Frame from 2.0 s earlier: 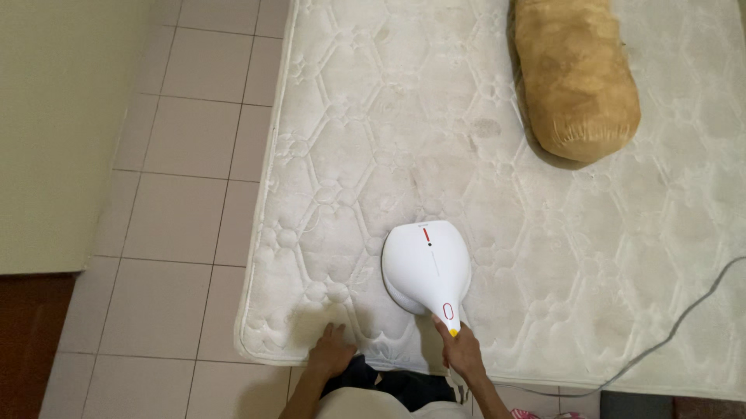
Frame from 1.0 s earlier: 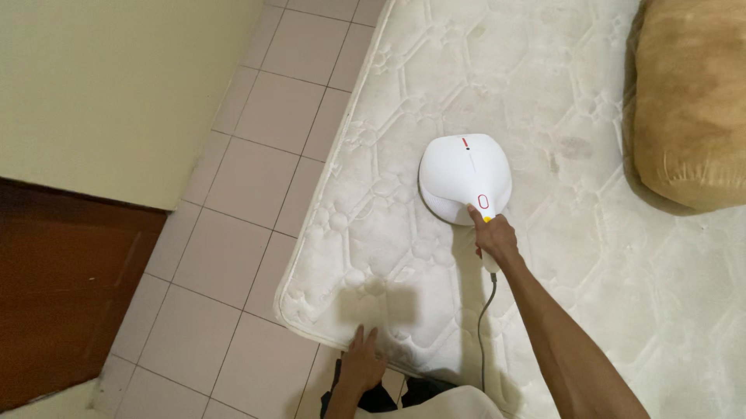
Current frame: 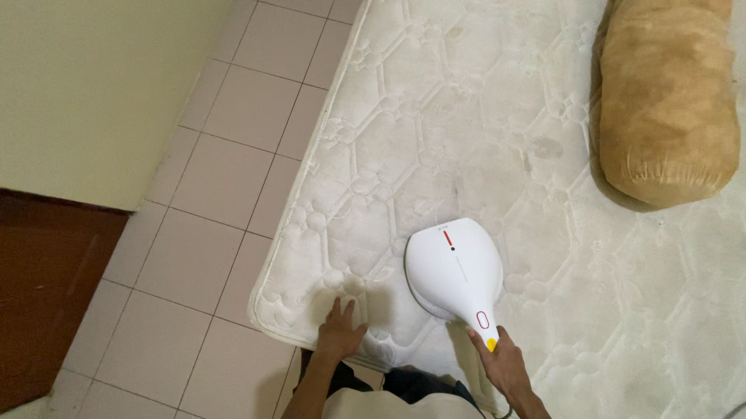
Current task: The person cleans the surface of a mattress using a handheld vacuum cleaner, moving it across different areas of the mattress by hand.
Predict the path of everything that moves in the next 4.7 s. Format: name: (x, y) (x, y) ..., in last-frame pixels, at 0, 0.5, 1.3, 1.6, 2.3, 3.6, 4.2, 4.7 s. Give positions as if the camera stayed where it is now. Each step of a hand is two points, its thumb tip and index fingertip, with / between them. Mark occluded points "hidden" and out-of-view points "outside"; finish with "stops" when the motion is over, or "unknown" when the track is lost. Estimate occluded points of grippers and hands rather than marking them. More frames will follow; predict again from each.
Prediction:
white handheld mattress vacuum: (455, 271) (456, 268) (421, 190) (412, 171) (420, 228) (376, 241) (350, 231) (381, 260)
left hand: (366, 326)/(350, 299) (360, 341)/(345, 311) (361, 341)/(347, 312) (361, 341)/(347, 314) (357, 343)/(343, 314) (359, 343)/(343, 318) (359, 349)/(342, 328) (359, 353)/(344, 331)
right hand: (470, 329)/(487, 338) (475, 322)/(490, 333) (427, 221)/(446, 241) (417, 199)/(438, 220) (436, 278)/(454, 289) (403, 283)/(422, 279) (373, 275)/(399, 272) (414, 308)/(436, 303)

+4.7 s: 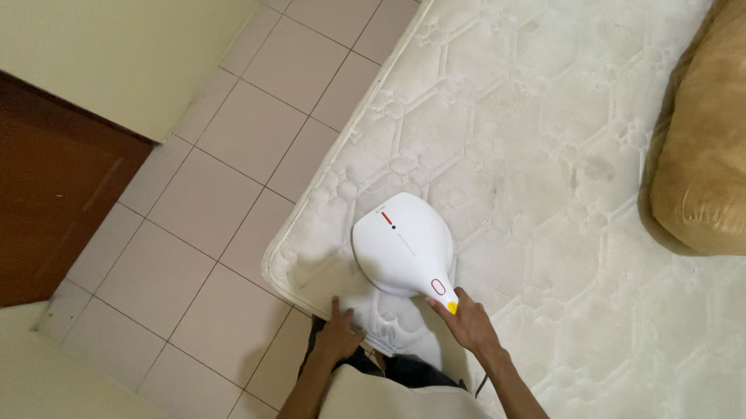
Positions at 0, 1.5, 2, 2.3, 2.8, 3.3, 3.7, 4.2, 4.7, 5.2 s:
white handheld mattress vacuum: (403, 247) (380, 259) (328, 223) (316, 215) (340, 235) (405, 274) (409, 276) (371, 229) (342, 197) (342, 195)
left hand: (364, 333)/(351, 309) (359, 337)/(346, 313) (362, 340)/(349, 316) (358, 341)/(346, 319) (357, 341)/(344, 317) (351, 327)/(336, 302) stops
right hand: (430, 301)/(451, 298) (404, 309)/(428, 300) (346, 262)/(380, 259) (331, 249)/(365, 247) (372, 271)/(402, 261) (440, 327)/(465, 325) (436, 328)/(461, 331) (388, 272)/(416, 278) (352, 234)/(385, 240) (365, 234)/(399, 235)

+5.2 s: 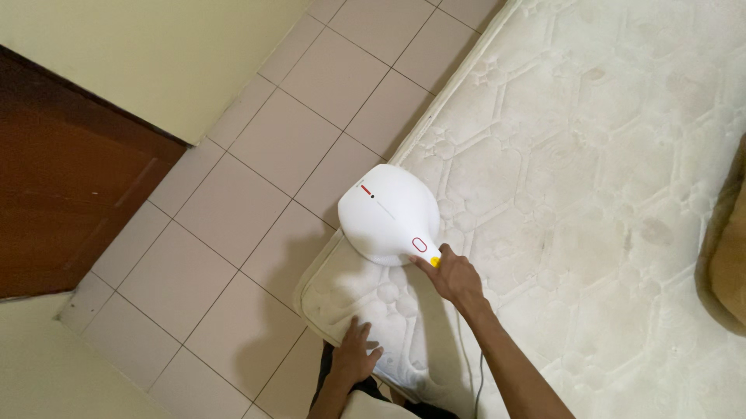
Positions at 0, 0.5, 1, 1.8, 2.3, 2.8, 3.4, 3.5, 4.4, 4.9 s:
white handheld mattress vacuum: (389, 215) (440, 264) (465, 295) (420, 215) (402, 195) (435, 225) (480, 268) (480, 269) (451, 179) (435, 148)
left hand: (380, 351)/(366, 323) (377, 335)/(367, 319) (387, 321)/(376, 291) (394, 331)/(381, 300) (390, 332)/(377, 302) (391, 330)/(378, 302) (398, 304)/(382, 277) (402, 301)/(385, 273) (432, 306)/(420, 276) (431, 307)/(419, 278)
right hand: (412, 259)/(443, 261) (476, 321)/(503, 319) (498, 357)/(513, 366) (438, 255)/(465, 269) (423, 232)/(454, 242) (471, 269)/(500, 270) (506, 326)/(528, 332) (506, 326)/(523, 334) (464, 218)/(491, 229) (446, 178)/(474, 194)

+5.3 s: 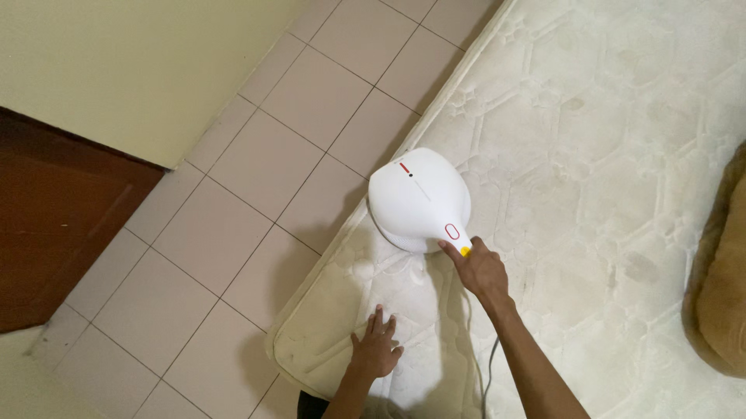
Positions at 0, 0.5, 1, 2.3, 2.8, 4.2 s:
white handheld mattress vacuum: (420, 201) (454, 263) (466, 270) (431, 160) (421, 147) (490, 279)
left hand: (400, 349)/(392, 316) (397, 347)/(389, 312) (399, 328)/(389, 305) (413, 311)/(406, 276) (410, 306)/(401, 276) (402, 304)/(397, 269)
right hand: (439, 243)/(469, 257) (474, 324)/(500, 330) (470, 327)/(485, 338) (439, 197)/(470, 212) (432, 181)/(462, 196) (513, 338)/(526, 353)

